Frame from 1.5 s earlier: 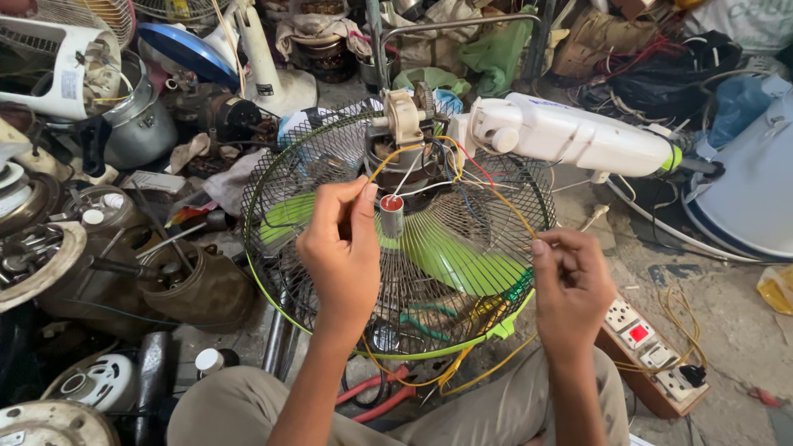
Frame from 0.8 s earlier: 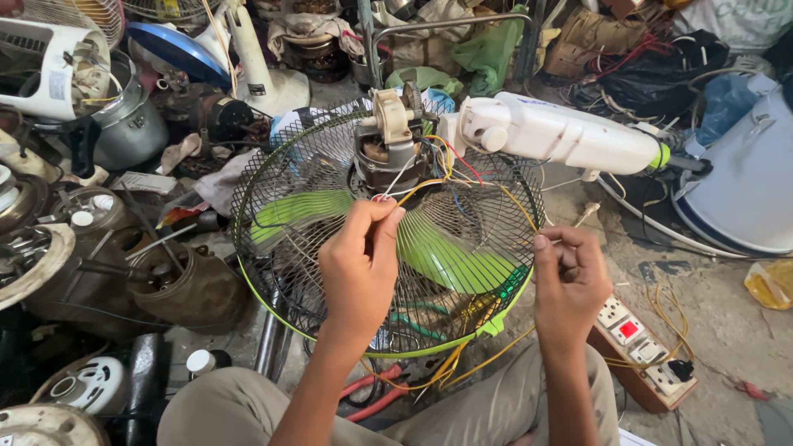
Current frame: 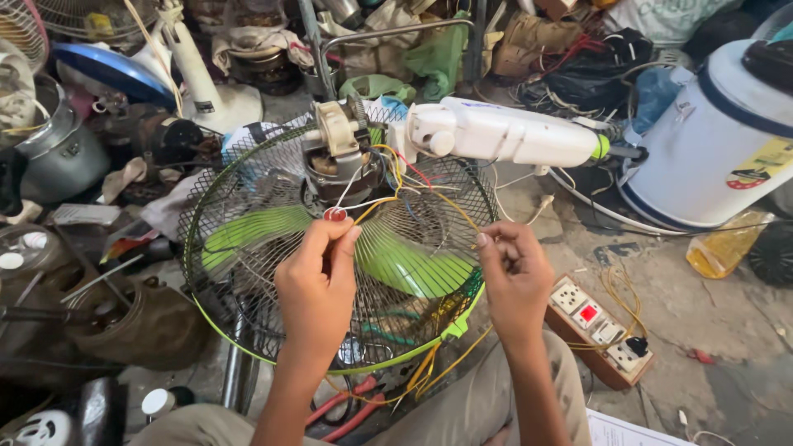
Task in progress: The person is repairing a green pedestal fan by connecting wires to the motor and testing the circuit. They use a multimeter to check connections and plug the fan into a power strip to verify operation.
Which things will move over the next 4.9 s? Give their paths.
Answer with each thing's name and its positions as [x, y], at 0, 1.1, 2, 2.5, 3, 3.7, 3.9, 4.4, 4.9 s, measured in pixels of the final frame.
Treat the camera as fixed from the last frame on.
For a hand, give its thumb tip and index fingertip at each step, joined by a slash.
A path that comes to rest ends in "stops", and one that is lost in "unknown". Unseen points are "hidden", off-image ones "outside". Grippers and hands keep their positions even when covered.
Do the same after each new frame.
yellow test wire with black plug: [456, 361] [464, 374] [492, 336] [466, 368] [463, 368] [468, 369] [469, 370] [476, 381] [484, 392]
left hand: [354, 231]/[347, 231] [358, 231]/[352, 231] [342, 221]/[339, 223] [328, 222]/[327, 218] [321, 204]/[322, 205] [309, 206]/[311, 210] stops
right hand: [482, 239]/[487, 235] [496, 247]/[500, 243] [518, 241]/[521, 233] [533, 247]/[533, 239] [522, 251]/[524, 240] [510, 229]/[508, 220] [508, 233]/[506, 223] [508, 247]/[505, 237] [519, 262]/[516, 253]

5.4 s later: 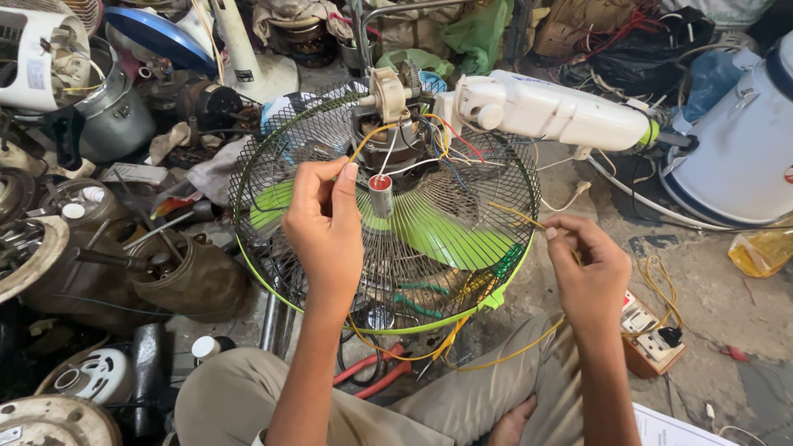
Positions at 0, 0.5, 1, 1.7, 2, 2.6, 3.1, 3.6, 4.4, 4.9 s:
yellow test wire with black plug: [511, 356] [503, 331] [491, 333] [494, 334] [489, 328] [494, 336] [495, 335] [496, 334] [495, 326] [504, 354]
left hand: [349, 169]/[349, 171] [347, 170]/[347, 171] [359, 174]/[358, 171] [355, 172]/[355, 171] [357, 174]/[356, 170] [365, 170]/[364, 168] [366, 170]/[365, 167] [364, 170]/[363, 168] [368, 171]/[367, 169] [299, 169]/[301, 169]
right hand: [555, 234]/[553, 221] [568, 207]/[569, 199] [538, 209]/[537, 202] [551, 214]/[551, 205] [539, 205]/[537, 200] [537, 215]/[538, 209] [540, 216]/[539, 209] [539, 214]/[538, 207] [550, 204]/[550, 197] [584, 274]/[575, 257]

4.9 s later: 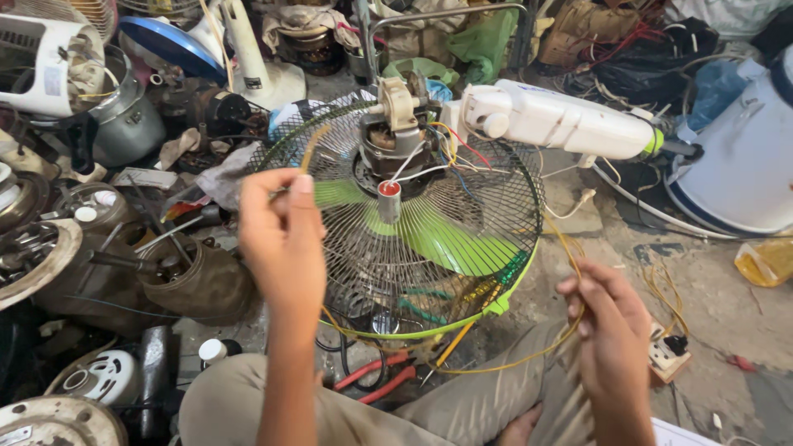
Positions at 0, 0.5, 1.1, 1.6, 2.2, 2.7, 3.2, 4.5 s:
yellow test wire with black plug: [511, 364] [549, 339] [528, 343] [531, 356] [529, 423] [582, 261] [604, 281] [604, 281]
left hand: [306, 180]/[308, 180] [553, 355]/[559, 347] [555, 365]/[570, 373] [562, 374]/[572, 382] [662, 439]/[647, 430] [497, 283]/[494, 266] [408, 179]/[406, 165] [428, 184]/[418, 178]
right hand: [590, 284]/[581, 266] [588, 399]/[579, 382] [661, 361]/[664, 347] [685, 329]/[702, 334] [622, 381]/[609, 381] [701, 300]/[695, 291] [421, 257]/[428, 223] [458, 201]/[458, 196]

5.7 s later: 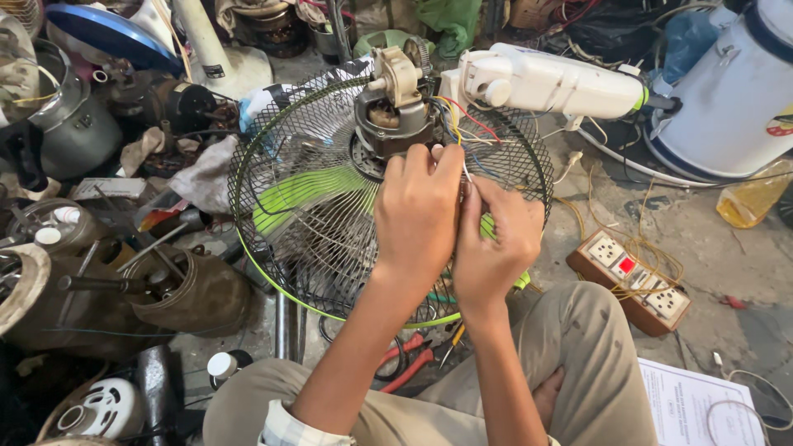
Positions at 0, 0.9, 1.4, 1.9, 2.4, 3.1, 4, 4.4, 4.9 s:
silver capacitor with red top and white leads: hidden [455, 221] [476, 283] [464, 303] [474, 305] [477, 307] [477, 307] [486, 298] [519, 294]
left hand: [448, 170]/[448, 166] [445, 168]/[435, 170] [423, 151]/[438, 184] [448, 155]/[470, 180] [453, 157]/[468, 176] [460, 160]/[474, 179] [448, 155]/[470, 153] [451, 144]/[462, 146] [453, 161]/[467, 173]
right hand: [473, 188]/[473, 182] [451, 208]/[462, 183] [485, 240]/[459, 249] [477, 260]/[444, 270] [486, 267]/[461, 275] [482, 277]/[467, 280] [472, 283]/[456, 278] [480, 273]/[464, 276] [513, 264]/[497, 264]

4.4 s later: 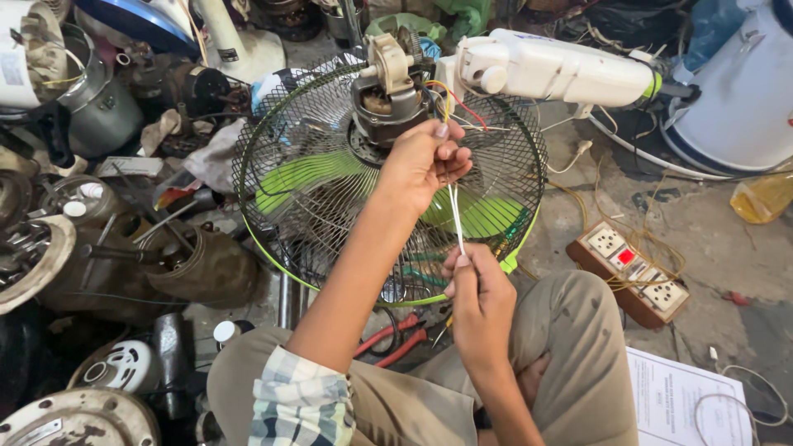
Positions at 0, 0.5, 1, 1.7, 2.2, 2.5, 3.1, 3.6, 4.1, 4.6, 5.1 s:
silver capacitor with red top and white leads: [463, 282] [498, 280] [495, 287] [497, 284] [497, 286] [498, 290] [496, 295] [511, 289] [506, 290] [493, 291] [512, 376]
left hand: [444, 131]/[454, 133] [438, 147]/[453, 160] [453, 185]/[458, 187] [453, 186]/[448, 203] [441, 175]/[457, 181] [455, 188]/[452, 174] [458, 191]/[456, 180] [459, 191]/[450, 195] [454, 177]/[459, 188] [454, 144]/[466, 146] [432, 148]/[445, 157]
right hand: [460, 258]/[446, 261] [494, 251]/[479, 250] [493, 255]/[477, 253] [500, 255]/[485, 250] [499, 255]/[485, 252] [505, 255]/[484, 256] [501, 256]/[483, 259] [510, 251]/[493, 251] [494, 260]/[481, 258] [479, 264]/[466, 269] [487, 357]/[476, 350]

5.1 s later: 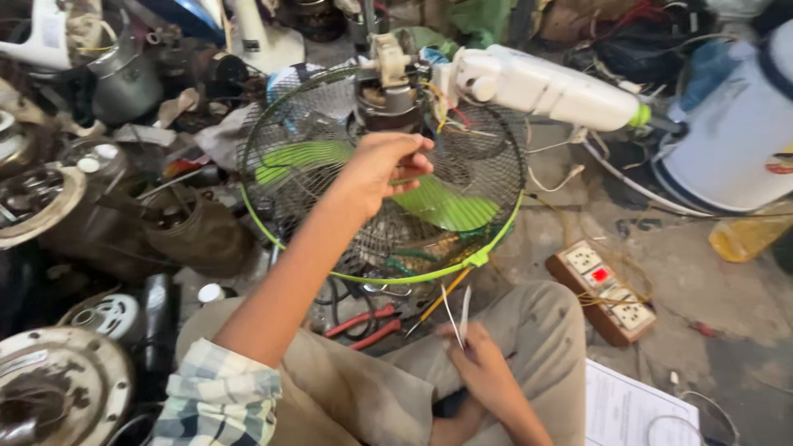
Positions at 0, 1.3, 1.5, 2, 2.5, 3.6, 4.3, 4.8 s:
silver capacitor with red top and white leads: [468, 357] [512, 268] [506, 267] [508, 261] [482, 264] stops
left hand: [418, 136]/[428, 146] [400, 136]/[382, 157] [385, 131]/[375, 147] [365, 119]/[369, 130] [383, 138]/[389, 130] [406, 139]/[419, 133] [397, 130]/[408, 129] [378, 117]/[390, 121]
right hand: [451, 341]/[443, 334] [514, 276]/[518, 267] [510, 269]/[512, 265] [525, 258]/[523, 255] [547, 258]/[564, 239] [447, 116]/[447, 119] [508, 165]/[501, 174] [509, 347]/[499, 361]

